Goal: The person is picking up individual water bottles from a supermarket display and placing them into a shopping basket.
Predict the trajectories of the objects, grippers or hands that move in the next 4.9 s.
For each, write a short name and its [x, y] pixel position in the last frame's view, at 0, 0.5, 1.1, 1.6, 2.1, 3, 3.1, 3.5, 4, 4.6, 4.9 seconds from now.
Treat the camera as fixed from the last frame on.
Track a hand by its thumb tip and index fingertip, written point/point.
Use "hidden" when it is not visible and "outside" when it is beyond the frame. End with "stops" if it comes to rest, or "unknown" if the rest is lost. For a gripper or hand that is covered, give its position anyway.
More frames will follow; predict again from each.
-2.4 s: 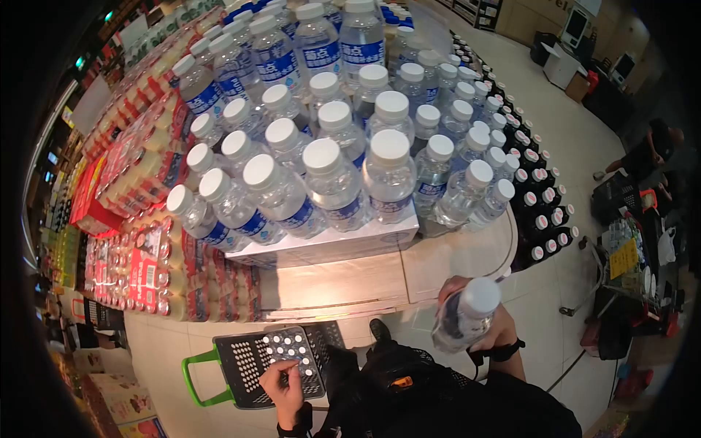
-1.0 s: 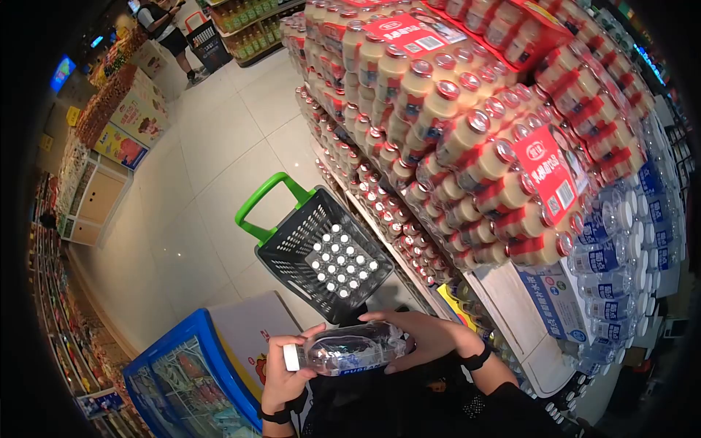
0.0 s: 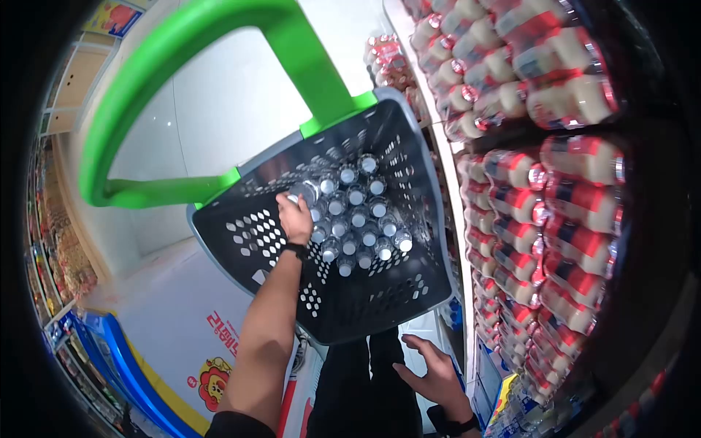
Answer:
left hand: [301, 194]/[287, 191] [315, 196]/[306, 188] [331, 211]/[309, 191] [412, 377]/[407, 363] outside/[412, 431] outside outside unknown
right hand: [396, 364]/[408, 334] [395, 328]/[402, 309] [398, 336]/[406, 315] outside unknown

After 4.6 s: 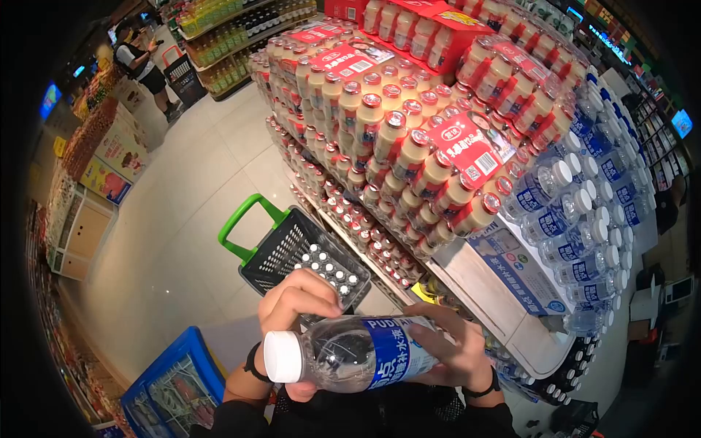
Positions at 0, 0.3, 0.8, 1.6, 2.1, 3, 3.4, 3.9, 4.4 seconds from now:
clear water bottle with blue label: [356, 354] [396, 361] [403, 313] [338, 270] [348, 270] [351, 273] [350, 270] [354, 274] [354, 274]
left hand: [323, 394]/[329, 305] [362, 405]/[347, 321] [395, 323]/[386, 301] [341, 278]/[337, 271] [359, 277]/[357, 272] [356, 278]/[351, 275] [354, 273]/[347, 272] [345, 282]/[342, 283] [387, 284]/[384, 284]
right hand: [397, 370]/[395, 324] [428, 367]/[440, 302] [420, 342]/[420, 290] [346, 278]/[348, 275] [353, 275]/[357, 274] [355, 281]/[359, 272] [354, 281]/[357, 274] [355, 288]/[354, 282] [496, 320]/[498, 314]

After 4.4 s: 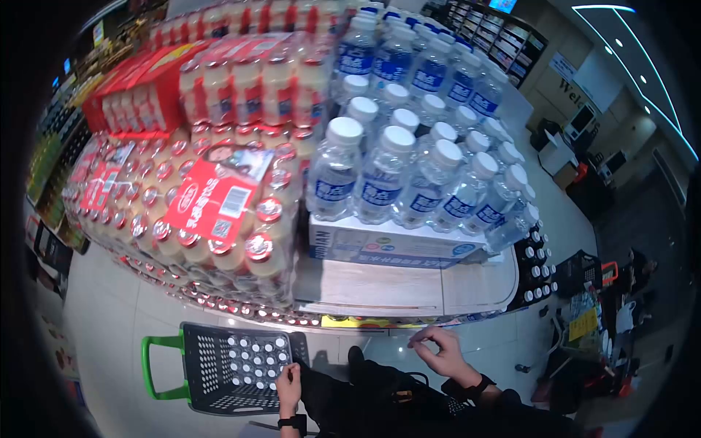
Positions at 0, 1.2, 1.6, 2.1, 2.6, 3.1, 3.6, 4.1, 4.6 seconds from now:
clear water bottle with blue label: hidden [557, 256] [546, 301] [525, 339] [444, 402] outside [263, 418] [269, 372] [273, 363]
left hand: [296, 364]/[296, 364] [411, 330]/[408, 331] [570, 324]/[555, 272] [560, 381]/[536, 353] outside outside [265, 427]/[245, 423] [278, 377]/[263, 369] [291, 365]/[284, 360]
right hand: [413, 345]/[410, 337] [561, 268]/[549, 239] [532, 327]/[527, 277] [533, 340]/[484, 313] [472, 404]/[454, 340] outside/[305, 420] [283, 418]/[254, 397] [275, 371]/[279, 366] [273, 369]/[284, 361]

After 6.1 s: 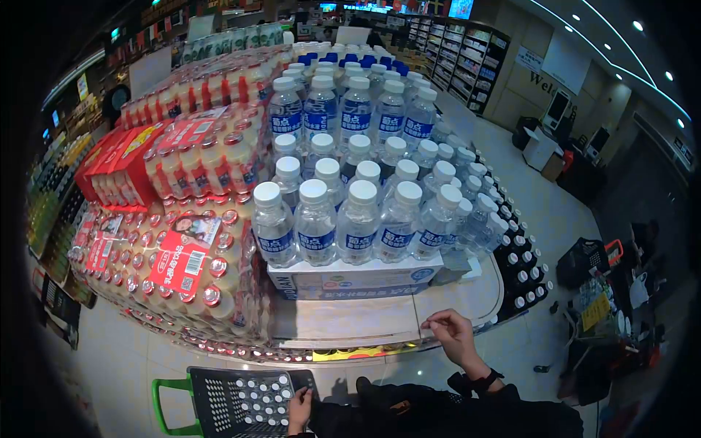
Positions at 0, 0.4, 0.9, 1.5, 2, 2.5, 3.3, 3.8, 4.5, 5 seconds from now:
clear water bottle with blue label: [436, 222] [436, 222] [441, 212] [436, 330] [415, 421] outside [274, 431] [283, 413] [291, 412] [274, 413]
left hand: [308, 388]/[306, 386] [361, 368]/[359, 362] [369, 376]/[365, 366] [459, 355]/[400, 313] outside/[416, 420] outside outside/[266, 434] [302, 422]/[293, 415] [301, 417]/[286, 412] [274, 424]/[270, 423]
right hand: [430, 324]/[427, 315] [449, 246]/[475, 214] [436, 231]/[459, 199] [475, 351]/[431, 308] [444, 394]/[364, 412] outside/[263, 414] [284, 432]/[266, 421] [285, 418]/[285, 416] [283, 409]/[280, 406] [265, 423]/[250, 422]

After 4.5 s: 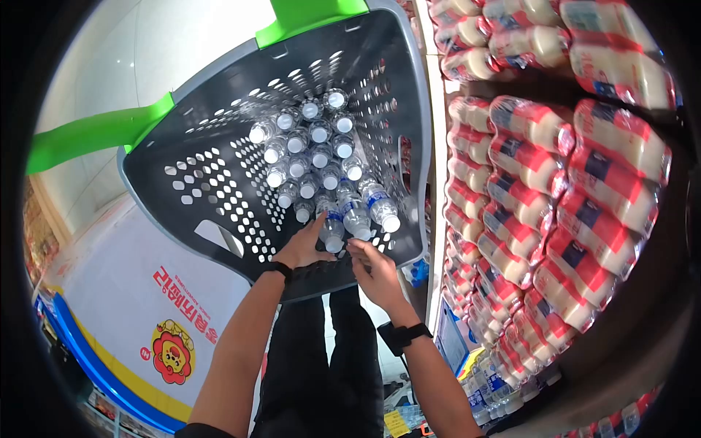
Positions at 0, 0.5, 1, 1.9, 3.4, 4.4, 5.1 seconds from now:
clear water bottle with blue label: hidden hidden hidden hidden hidden [328, 404] [305, 253]
left hand: [335, 259]/[324, 209] [319, 293]/[312, 275] outside outside unknown
right hand: [355, 257]/[353, 238] outside unknown

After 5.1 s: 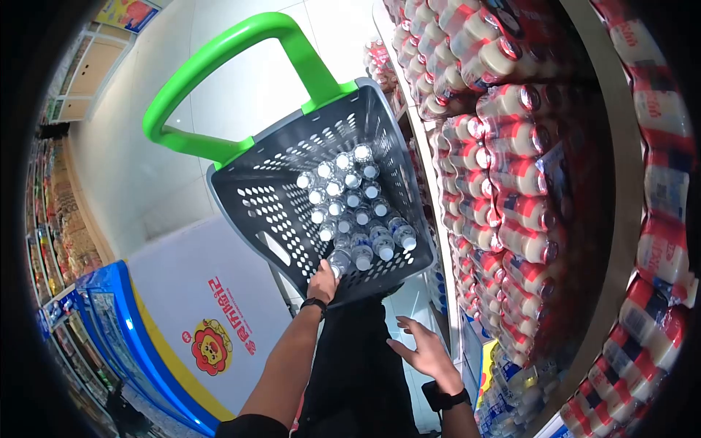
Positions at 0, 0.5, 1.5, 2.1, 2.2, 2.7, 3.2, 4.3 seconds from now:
left hand: [337, 276]/[324, 265] [341, 277]/[328, 255] outside unknown

